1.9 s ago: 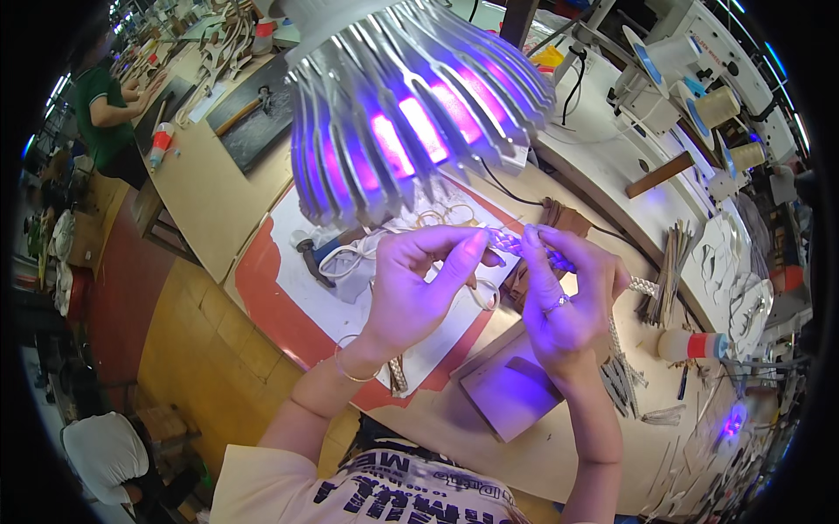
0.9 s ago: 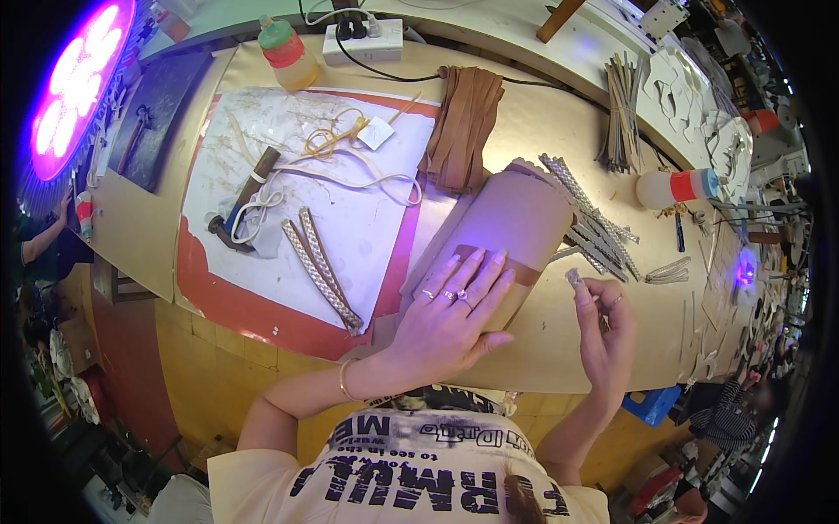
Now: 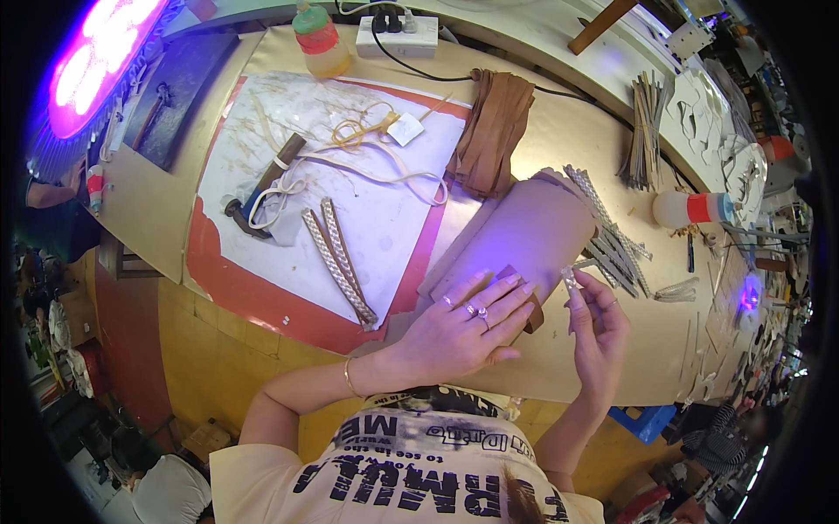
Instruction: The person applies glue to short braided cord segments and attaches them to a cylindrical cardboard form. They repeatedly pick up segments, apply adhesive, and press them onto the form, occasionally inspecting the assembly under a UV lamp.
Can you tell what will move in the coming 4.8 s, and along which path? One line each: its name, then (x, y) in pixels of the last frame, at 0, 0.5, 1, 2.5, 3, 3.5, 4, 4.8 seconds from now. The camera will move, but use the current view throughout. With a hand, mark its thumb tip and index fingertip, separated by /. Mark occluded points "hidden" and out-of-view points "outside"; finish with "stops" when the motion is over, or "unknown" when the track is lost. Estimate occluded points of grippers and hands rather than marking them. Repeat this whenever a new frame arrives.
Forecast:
silver braided cord segment: (572, 282) (597, 351) (579, 389) (573, 363) (573, 363) (572, 361) (590, 357) (600, 366)
large glue bottle with red label: (692, 210) (692, 210) (692, 210) (670, 341) (663, 331) (664, 334) (668, 351) (651, 375)
left hand: (510, 355)/(526, 305) (505, 334)/(520, 294) (582, 347)/(588, 342) (568, 355)/(584, 331) (568, 363)/(586, 331) (564, 363)/(585, 333) (573, 367)/(586, 353) (582, 348)/(590, 341)
right hand: (576, 296)/(572, 281) (606, 314)/(576, 300) (584, 372)/(577, 375) (653, 321)/(663, 318) (647, 311)/(654, 306) (652, 316)/(661, 310) (687, 350)/(681, 334) (637, 397)/(668, 351)

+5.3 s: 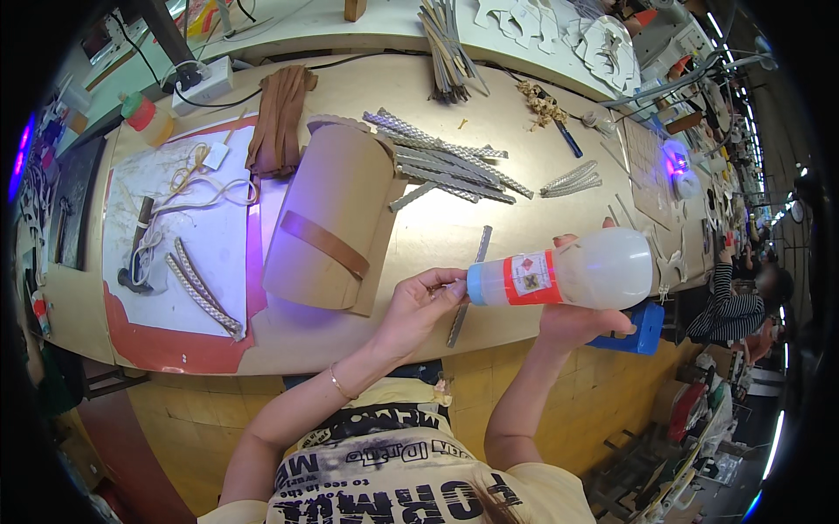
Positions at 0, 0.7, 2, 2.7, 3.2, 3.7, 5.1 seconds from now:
large glue bottle with red label: (561, 274) (558, 287) (634, 277) (556, 262) (551, 294) (656, 311) (547, 315)
left hand: (459, 286)/(470, 274) (461, 301)/(471, 291) (450, 318)/(459, 311) (505, 328)/(498, 276) (496, 350)/(504, 298) (472, 341)/(485, 320) (483, 354)/(495, 295)
right hand: (633, 332)/(608, 227) (603, 296)/(603, 265) (611, 274)/(645, 262) (597, 294)/(549, 250) (588, 304)/(592, 255) (648, 309)/(683, 311) (580, 383)/(564, 248)

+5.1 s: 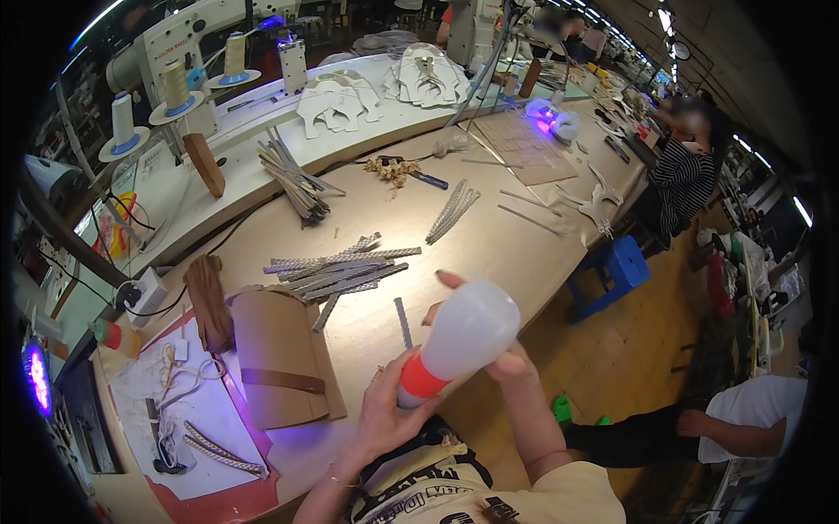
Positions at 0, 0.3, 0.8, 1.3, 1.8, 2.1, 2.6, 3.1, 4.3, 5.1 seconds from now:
large glue bottle with red label: (459, 341) (467, 349) (488, 342) (515, 381) (523, 393) (515, 387) (512, 378) (520, 337) hidden hidden
left hand: (439, 398)/(416, 349) (452, 413)/(430, 354) (420, 417)/(402, 379) (418, 414)/(406, 376) (417, 414)/(407, 376) (423, 414)/(410, 376) (432, 413)/(417, 375) (435, 407)/(421, 370) (435, 404)/(421, 366) (385, 463)/(376, 453)
right hand: (497, 379)/(441, 282) (478, 389)/(459, 300) (469, 373)/(488, 301) (488, 403)/(526, 336) (498, 413)/(535, 352) (499, 407)/(530, 347) (545, 396)/(555, 326) (553, 335)/(540, 284) (458, 284)/(449, 251) (486, 280)/(475, 248)

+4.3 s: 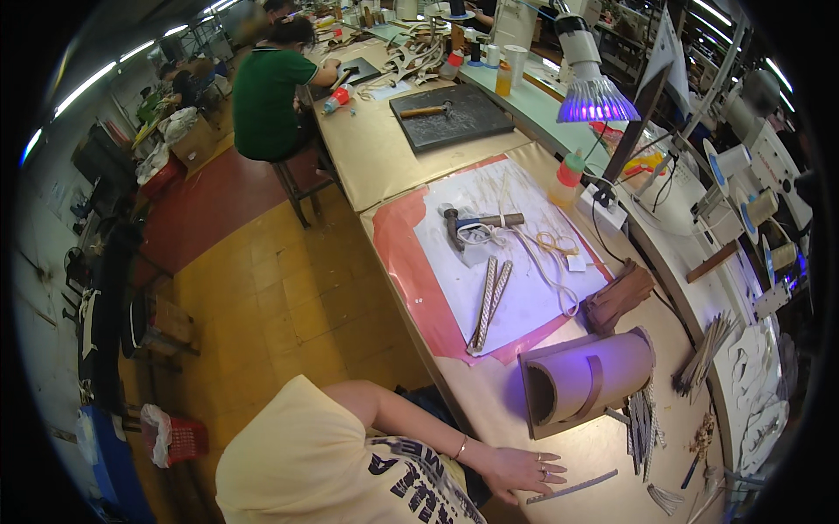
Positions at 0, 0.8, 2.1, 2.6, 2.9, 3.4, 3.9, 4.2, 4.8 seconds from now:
glue bottle with tethered blue cap: (337, 100) (337, 100) (337, 100) (337, 100) (337, 100) (337, 100) (341, 96) (339, 110) (464, 278)
left hand: (512, 501)/(552, 492) (484, 470)/(498, 465) (383, 199)/(383, 193) (366, 172)/(361, 164) (358, 147)/(349, 138) (330, 119)/(317, 110) (335, 112)/(325, 101) (335, 123)/(324, 120) (412, 290)/(425, 268)
right hand: (633, 521)/(643, 504) outside/(641, 523) unknown

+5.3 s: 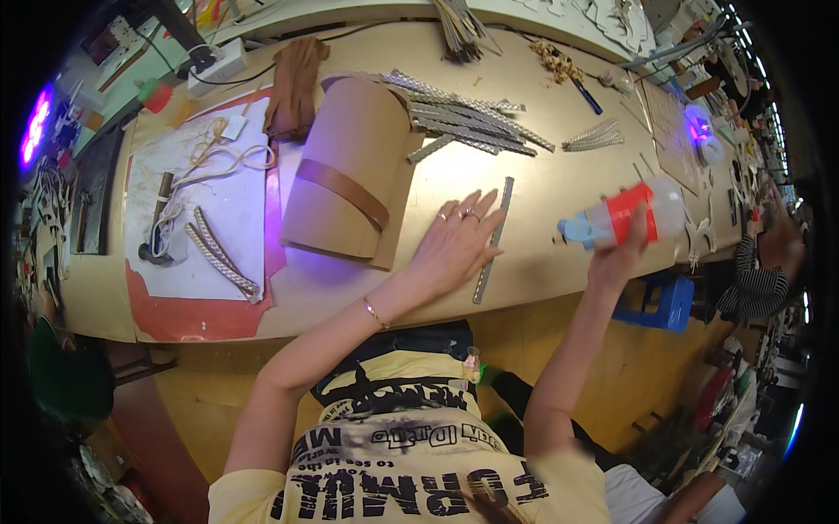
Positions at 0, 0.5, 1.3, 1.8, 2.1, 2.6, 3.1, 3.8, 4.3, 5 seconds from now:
glue bottle with tethered blue cap: (629, 216) (571, 147) (562, 151) (562, 154) (565, 159) (560, 173) (559, 193) (555, 225) (545, 255) (539, 277)
right hand: (639, 207)/(635, 188) (542, 134)/(563, 133) (536, 135)/(555, 133) (535, 141)/(553, 137) (539, 144)/(555, 140) (532, 159)/(550, 153) (529, 181)/(547, 175) (521, 216)/(546, 204) (511, 248)/(539, 233) (506, 271)/(533, 255)

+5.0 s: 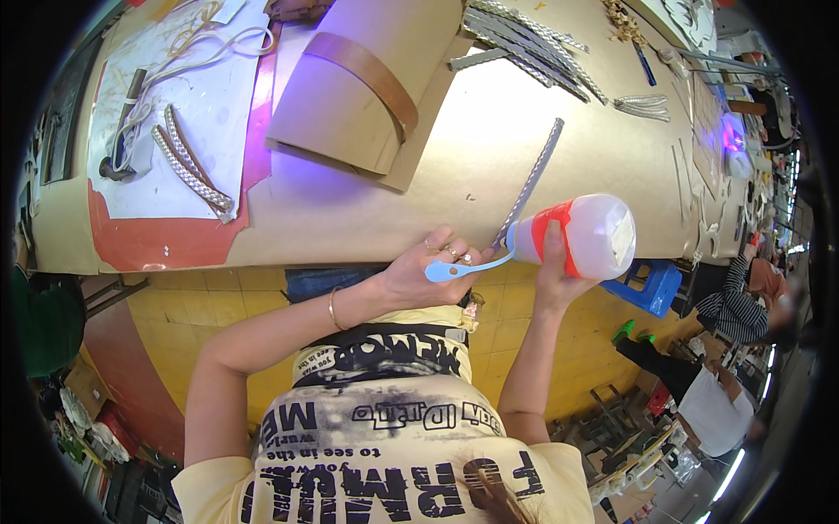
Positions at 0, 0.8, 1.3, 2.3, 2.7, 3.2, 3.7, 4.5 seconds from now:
glue bottle with tethered blue cap: (574, 237) (621, 237) (631, 117) (618, 172) (598, 186) (572, 232) (586, 257) (610, 265)
left hand: (469, 266)/(486, 251) (472, 217)/(501, 194) (494, 161)/(528, 154) (501, 170)/(534, 161) (500, 162)/(531, 153) (497, 162)/(531, 155) (531, 191)/(523, 125) (494, 191)/(525, 140)
right hand: (541, 222)/(572, 211) (638, 227)/(637, 214) (614, 94)/(628, 97) (594, 151)/(607, 149) (565, 170)/(597, 162) (532, 224)/(570, 206) (610, 257)/(590, 231) (636, 272)/(618, 243)

